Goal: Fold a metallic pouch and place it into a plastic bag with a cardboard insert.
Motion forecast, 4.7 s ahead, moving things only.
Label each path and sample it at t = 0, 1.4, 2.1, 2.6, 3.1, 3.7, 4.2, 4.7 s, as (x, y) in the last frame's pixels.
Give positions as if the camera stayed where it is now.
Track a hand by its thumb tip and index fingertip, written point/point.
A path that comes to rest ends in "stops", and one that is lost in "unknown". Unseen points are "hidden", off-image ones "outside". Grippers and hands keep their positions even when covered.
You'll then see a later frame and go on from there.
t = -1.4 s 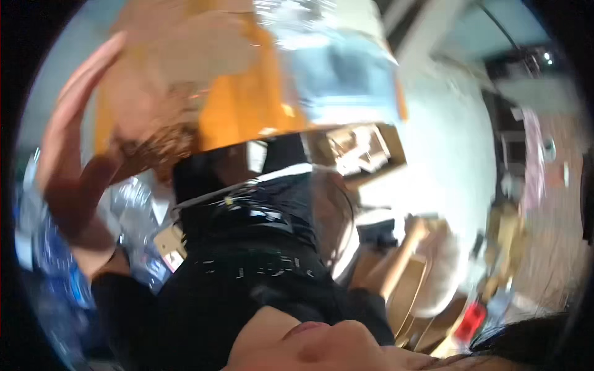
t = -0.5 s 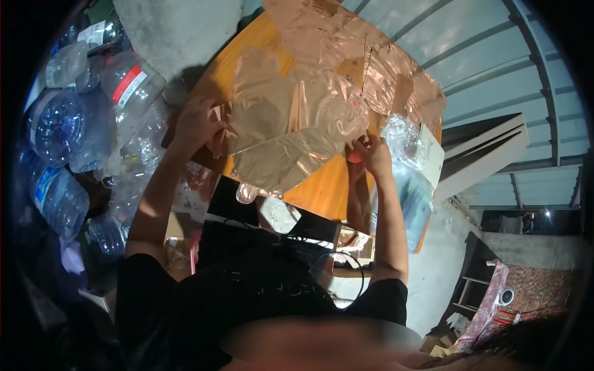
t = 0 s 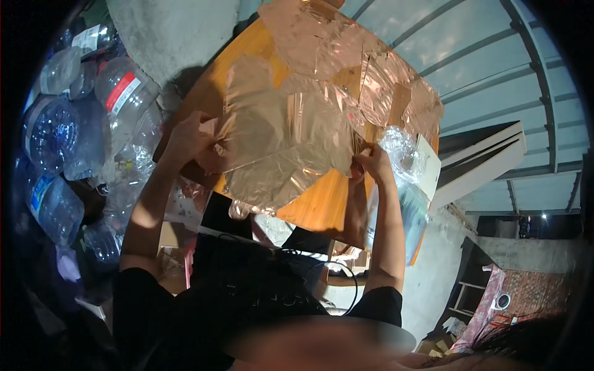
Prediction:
rose-gold foil pouch: (280, 137) (281, 131) (278, 134) (292, 130) (294, 134) (279, 136) stops
left hand: (213, 136)/(206, 121) (247, 180)/(238, 189) (230, 198)/(228, 188) (271, 153)/(279, 133) (297, 125)/(299, 103) (237, 94)/(226, 84) (241, 90)/(235, 84) (238, 90)/(232, 90)
right hand: (356, 152)/(363, 146) (271, 204)/(269, 193) (262, 207)/(259, 193) (263, 201)/(264, 184) (259, 204)/(262, 188) (264, 217)/(268, 196) (262, 224)/(260, 201) (265, 218)/(255, 205)

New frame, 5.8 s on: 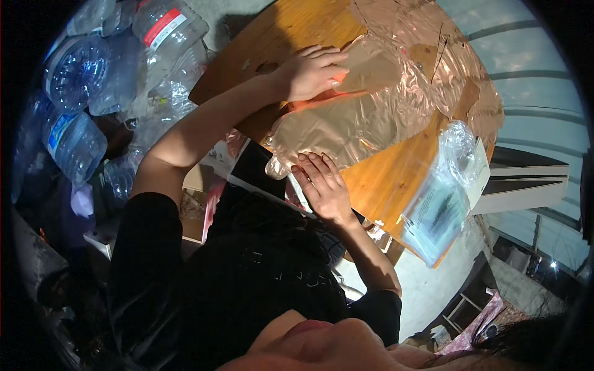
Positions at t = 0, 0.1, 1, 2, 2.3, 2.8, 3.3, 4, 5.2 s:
rose-gold foil pouch: (351, 109) (350, 109) (352, 108) (358, 107) (355, 105) (363, 108) (366, 112) (347, 114) (343, 116)
left hand: (331, 82)/(344, 69) (336, 86)/(349, 74) (340, 93)/(355, 80) (330, 98)/(353, 79) (331, 98)/(352, 77) (343, 101)/(362, 81) (352, 100)/(371, 83) unknown
right hand: (304, 184)/(297, 168) (305, 182)/(298, 167) (280, 156)/(278, 133) (288, 163)/(296, 138) (277, 155)/(283, 124) (271, 156)/(279, 129) (270, 159)/(277, 135) (413, 107)/(419, 116) (379, 110)/(399, 98)

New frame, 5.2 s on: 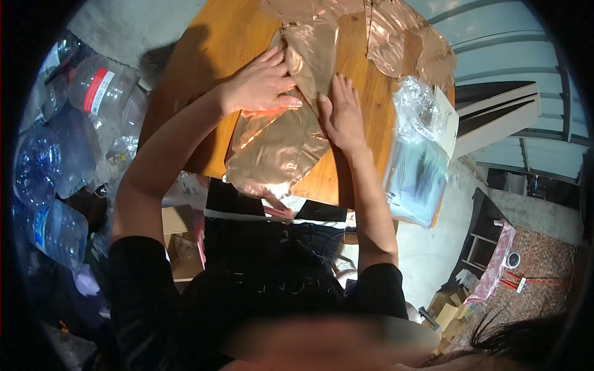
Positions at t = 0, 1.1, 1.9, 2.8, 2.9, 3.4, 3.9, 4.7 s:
rose-gold foil pouch: (290, 116) (283, 117) (284, 110) (288, 109) (288, 108) (284, 113) (284, 109) (282, 104)
left hand: (293, 103)/(298, 77) (284, 96)/(282, 81) (296, 86)/(310, 45) (296, 88)/(308, 60) (296, 90)/(307, 62) (293, 84)/(300, 63) (299, 74)/(308, 56) (312, 77)/(328, 63)
right hand: (323, 98)/(340, 77) (315, 116)/(329, 92) (294, 124)/(305, 93) unknown

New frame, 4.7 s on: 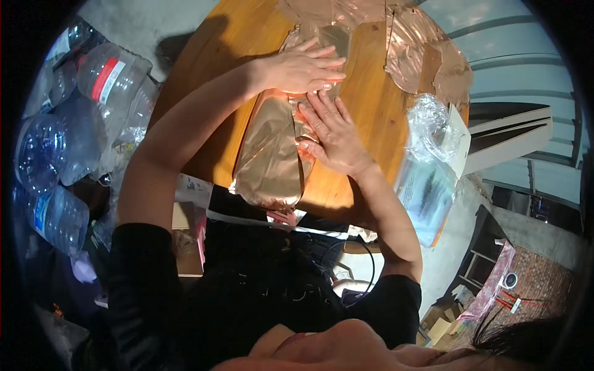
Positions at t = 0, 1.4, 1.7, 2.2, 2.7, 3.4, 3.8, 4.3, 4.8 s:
rose-gold foil pouch: (292, 111) (295, 120) (295, 137) (330, 87) (321, 91) (322, 90) (315, 89) (318, 96) (310, 101)
right hand: (303, 143)/(302, 105) (324, 134)/(306, 116) (321, 162)/(300, 143) (337, 112)/(324, 111) (341, 100)/(331, 112) (339, 106)/(330, 118) (344, 111)/(343, 112) (337, 128)/(335, 136) (337, 134)/(337, 129)

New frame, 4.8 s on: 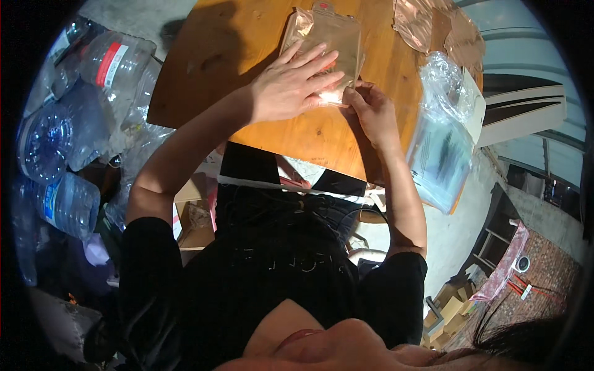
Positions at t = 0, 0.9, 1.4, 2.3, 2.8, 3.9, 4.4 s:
left hand: (319, 99)/(339, 74) (323, 108)/(348, 83) unknown
right hand: (349, 90)/(350, 86) (354, 99)/(360, 73) (352, 86)/(347, 59) (336, 94)/(345, 64) (331, 95)/(340, 64) (346, 105)/(342, 105) (352, 101)/(348, 102)

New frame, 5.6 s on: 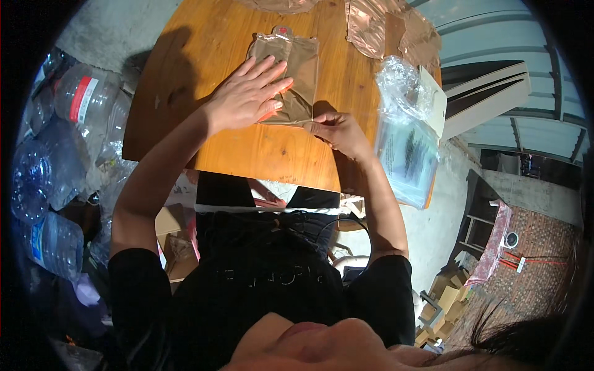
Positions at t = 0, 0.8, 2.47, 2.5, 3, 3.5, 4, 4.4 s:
rose-gold foil pouch: (283, 79) (281, 78) (286, 141) (286, 143) (292, 149) (291, 140) stops
right hand: (307, 124)/(313, 131) (291, 116)/(302, 84) (321, 139)/(314, 130) (320, 142)/(312, 133) (321, 144)/(321, 145) (322, 141)/(320, 137) (326, 153)/(315, 141) (325, 152)/(316, 142)

